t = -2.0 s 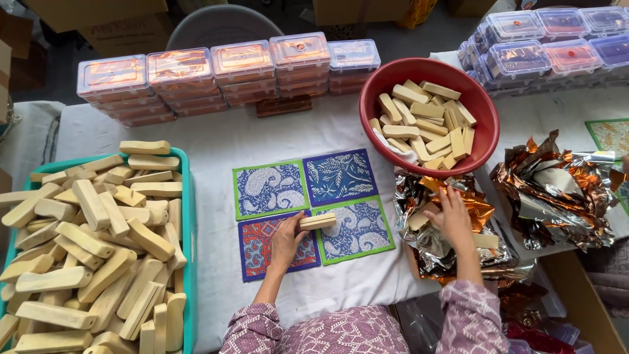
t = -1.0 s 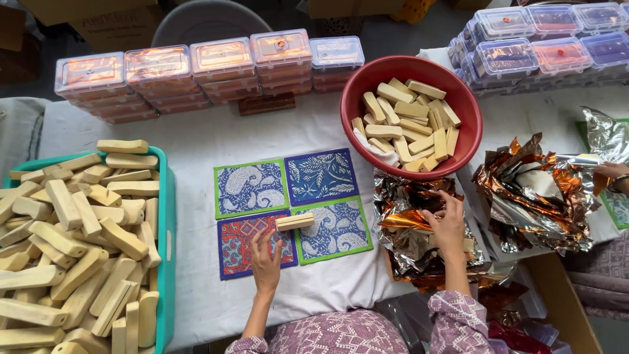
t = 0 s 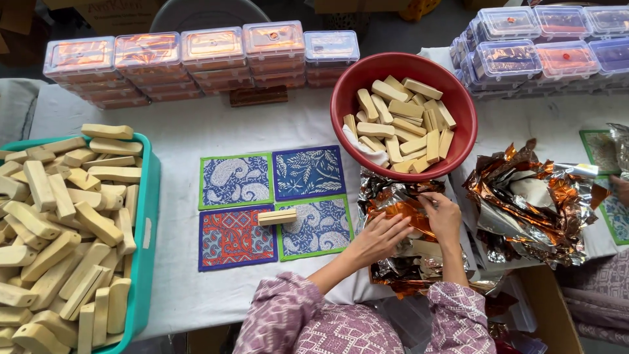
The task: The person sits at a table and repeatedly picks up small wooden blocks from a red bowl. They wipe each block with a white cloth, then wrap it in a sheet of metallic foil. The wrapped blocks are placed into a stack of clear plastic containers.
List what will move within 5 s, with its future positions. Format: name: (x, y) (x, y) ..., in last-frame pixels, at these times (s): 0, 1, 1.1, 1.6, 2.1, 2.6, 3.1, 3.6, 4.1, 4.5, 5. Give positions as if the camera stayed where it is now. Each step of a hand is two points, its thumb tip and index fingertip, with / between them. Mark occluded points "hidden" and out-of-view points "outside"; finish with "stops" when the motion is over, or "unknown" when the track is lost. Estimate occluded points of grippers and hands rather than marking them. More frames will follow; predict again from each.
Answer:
silver and copper foil sheet: hidden hidden hidden (407, 202) (413, 198) (421, 199) (426, 202) (492, 169) (414, 224) (351, 237) (291, 241)
left hand: (396, 250)/(410, 226) (405, 242)/(415, 215) (407, 238)/(414, 215) (405, 237)/(406, 221) (404, 245)/(405, 221) (404, 246)/(409, 219) (408, 247)/(413, 215) (407, 247)/(408, 221) (379, 206)/(379, 198) (278, 224)/(307, 214) (265, 246)/(252, 225)
right hand: (421, 197)/(423, 192) (413, 204)/(417, 201) (412, 205)/(416, 201) (418, 202)/(421, 201) (429, 200)/(434, 200) (451, 200)/(454, 197) (452, 194)/(455, 191) (567, 158)/(580, 167) (469, 187)/(481, 178) (394, 196)/(397, 181) (309, 203)/(297, 191)

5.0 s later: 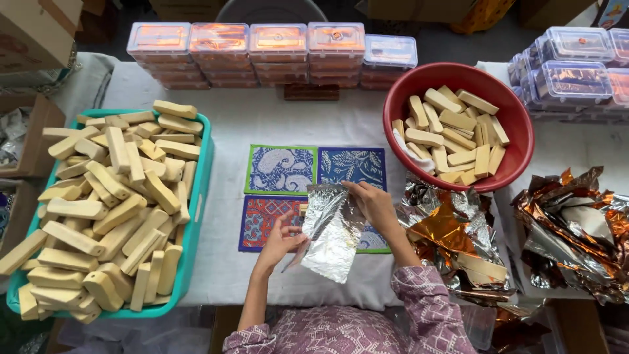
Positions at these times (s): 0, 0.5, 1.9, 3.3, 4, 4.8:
small stack of wooden blocks: (304, 208) (316, 209) (341, 185) (323, 219) stops
silver and copper foil sheet: (330, 231) (268, 200) (304, 208) (308, 201) stops
left hand: (302, 233)/(290, 212) (261, 223)/(259, 207) (311, 223)/(309, 207) (308, 227)/(311, 210) (307, 227)/(309, 210) (303, 229)/(304, 211)
right hand: (354, 196)/(343, 182) (320, 224)/(316, 196) (333, 198)/(343, 179) (325, 229)/(320, 210) (328, 229)/(325, 210) (328, 230)/(327, 213)

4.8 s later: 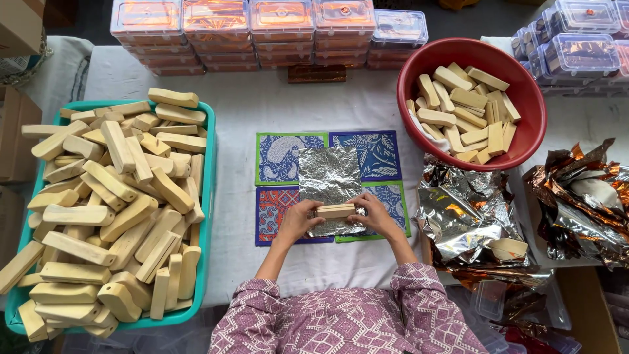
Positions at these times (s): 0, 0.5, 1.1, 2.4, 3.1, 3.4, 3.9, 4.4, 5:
silver and copper foil sheet: (330, 189) (330, 189) (330, 188) (329, 181) (328, 179) (328, 177) (331, 174) stops
left hand: (322, 221)/(322, 203) (325, 226)/(328, 203) (331, 236)/(330, 222) (329, 211)/(328, 203) (332, 217)/(333, 199) (333, 215)/(333, 199) (330, 206)/(331, 189) (331, 200)/(325, 180) (332, 193)/(326, 181)
right hand: (348, 220)/(345, 203) (346, 221)/(349, 207) (343, 223)/(341, 202) (342, 210)/(340, 199) (337, 204)/(338, 191) (337, 216)/(336, 196) (340, 205)/(335, 188) (339, 201)/(337, 183) (340, 192)/(339, 179)

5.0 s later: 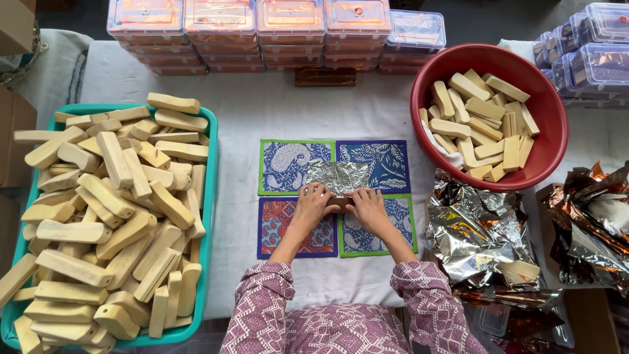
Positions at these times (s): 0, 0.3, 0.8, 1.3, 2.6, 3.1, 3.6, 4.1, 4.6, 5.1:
silver and copper foil sheet: (339, 184) (338, 184) (337, 185) (336, 195) (335, 199) (337, 197) (339, 203) (336, 212) stops
left hand: (338, 208)/(332, 194) (338, 205)/(330, 186) (335, 210)/(331, 193) (325, 218)/(328, 199) (327, 214)/(320, 201) (326, 209)/(321, 197) (337, 216)/(334, 194) (329, 222)/(330, 204) (330, 218)/(327, 204) (334, 221)/(329, 205)
right hand: (347, 207)/(345, 192) (347, 202)/(348, 191) (348, 199)/(349, 191) (348, 206)/(347, 194) (345, 208)/(351, 196) (344, 208)/(343, 199) (346, 213)/(342, 196) (346, 223)/(340, 204) (342, 216)/(342, 202) (341, 218)/(340, 202)

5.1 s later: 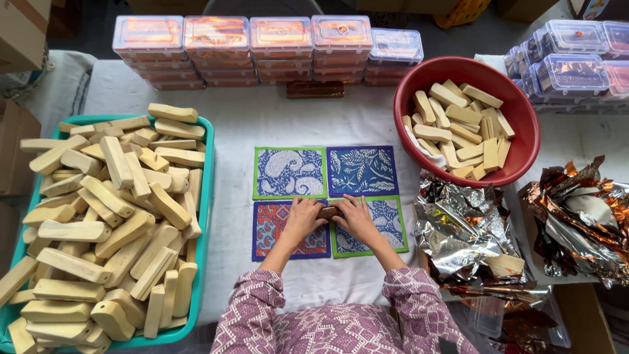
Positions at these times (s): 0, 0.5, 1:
left hand: (327, 223)/(321, 208) (330, 219)/(329, 216) (331, 224)/(333, 215)

